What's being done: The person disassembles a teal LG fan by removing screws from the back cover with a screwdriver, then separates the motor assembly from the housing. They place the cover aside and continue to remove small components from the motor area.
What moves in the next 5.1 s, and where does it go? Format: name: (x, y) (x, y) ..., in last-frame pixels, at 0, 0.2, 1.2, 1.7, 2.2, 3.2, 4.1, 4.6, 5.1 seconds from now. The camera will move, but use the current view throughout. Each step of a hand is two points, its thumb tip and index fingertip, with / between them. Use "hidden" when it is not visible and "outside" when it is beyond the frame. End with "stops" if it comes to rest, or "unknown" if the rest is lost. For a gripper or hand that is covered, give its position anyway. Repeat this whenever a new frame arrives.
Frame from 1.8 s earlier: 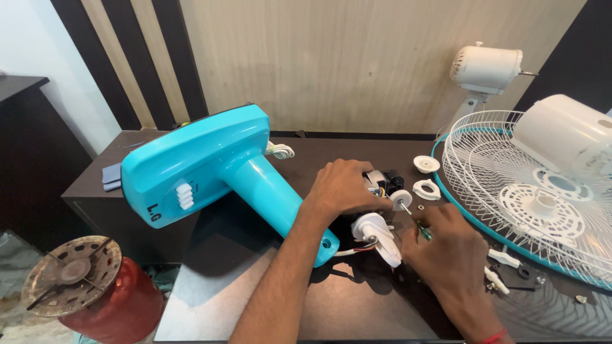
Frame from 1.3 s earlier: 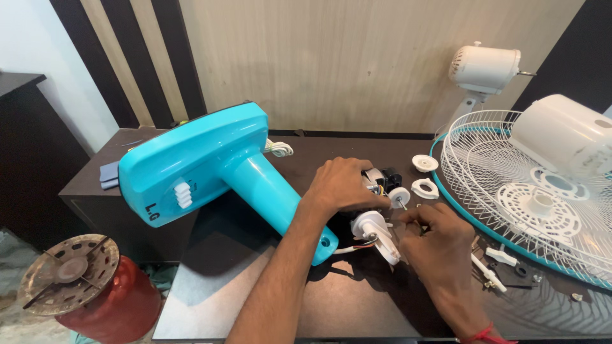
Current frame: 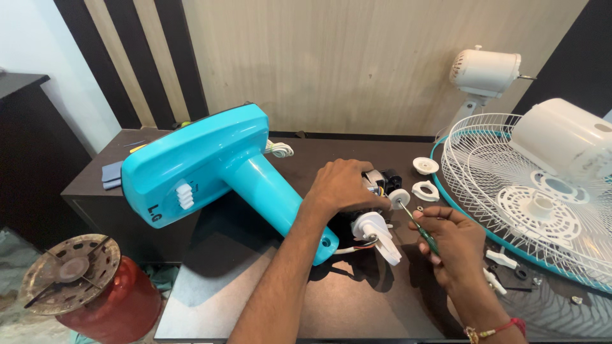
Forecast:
green-handled screwdriver: (424, 234) (419, 224) (419, 226) (408, 216) (411, 219) (411, 216) (408, 218) (443, 235) (444, 249)
right hand: (416, 215)/(422, 211) (419, 216)/(422, 208) (411, 223)/(412, 214) (404, 225)/(406, 223) (406, 218)/(415, 222) (407, 214)/(422, 229) (405, 214)/(420, 233) (436, 233)/(438, 213) (434, 246)/(436, 233)

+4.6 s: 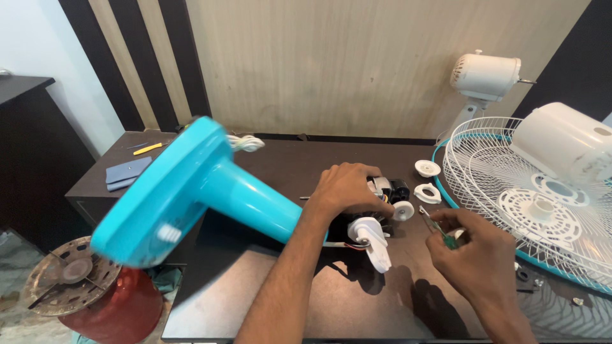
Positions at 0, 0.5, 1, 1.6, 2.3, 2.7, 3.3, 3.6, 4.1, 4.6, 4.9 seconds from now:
teal fan base with stand: (199, 191) (199, 191) (199, 191) (184, 232) (182, 184) (234, 147) (261, 147) (268, 151) stops
fan motor assembly with white bracket: (379, 204) (378, 203) (379, 202) (379, 203) (378, 203) (381, 205) (383, 205) (363, 222) (377, 210) stops
green-handled screwdriver: (446, 237) (445, 250) (440, 253) stops
left hand: (389, 215)/(377, 184) (386, 215)/(378, 186) (388, 212)/(378, 182) (387, 217)/(377, 191) (393, 219)/(377, 179) (397, 222)/(376, 189) (397, 224)/(381, 178) (382, 197)/(387, 179) (389, 227)/(385, 182) (393, 231)/(383, 185) (394, 226)/(383, 184)
right hand: (437, 236)/(439, 216) (435, 249)/(437, 236) (428, 224)/(434, 210) (260, 243)/(263, 193) (230, 225)/(248, 173) (253, 192)/(288, 159) (271, 180)/(307, 131) (341, 176)/(353, 152) (449, 244)/(454, 233) (511, 282)/(513, 259) (536, 296)/(535, 275)

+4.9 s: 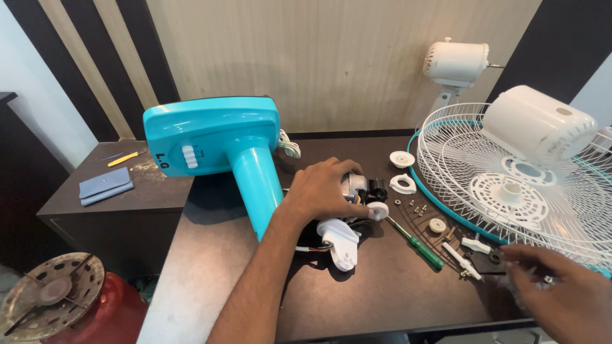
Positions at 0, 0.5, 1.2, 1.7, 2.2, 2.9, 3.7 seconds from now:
fan motor assembly with white bracket: (353, 201) (350, 197) (351, 196) (350, 195) (342, 192) (341, 190) (342, 181)
small metal screw: (548, 279) (548, 279) (546, 262) hidden hidden hidden hidden
left hand: (369, 217)/(356, 176) (369, 214)/(351, 174) (369, 212)/(352, 173) (363, 206)/(345, 173) (356, 182)/(334, 166) (355, 173)/(334, 166) (348, 162)/(333, 158)
right hand: (512, 272)/(509, 252) (561, 290)/(560, 273) (559, 268)/(561, 265) (415, 241)/(414, 229) (378, 220)/(378, 207) (371, 195)/(372, 195) (374, 182)/(374, 180)

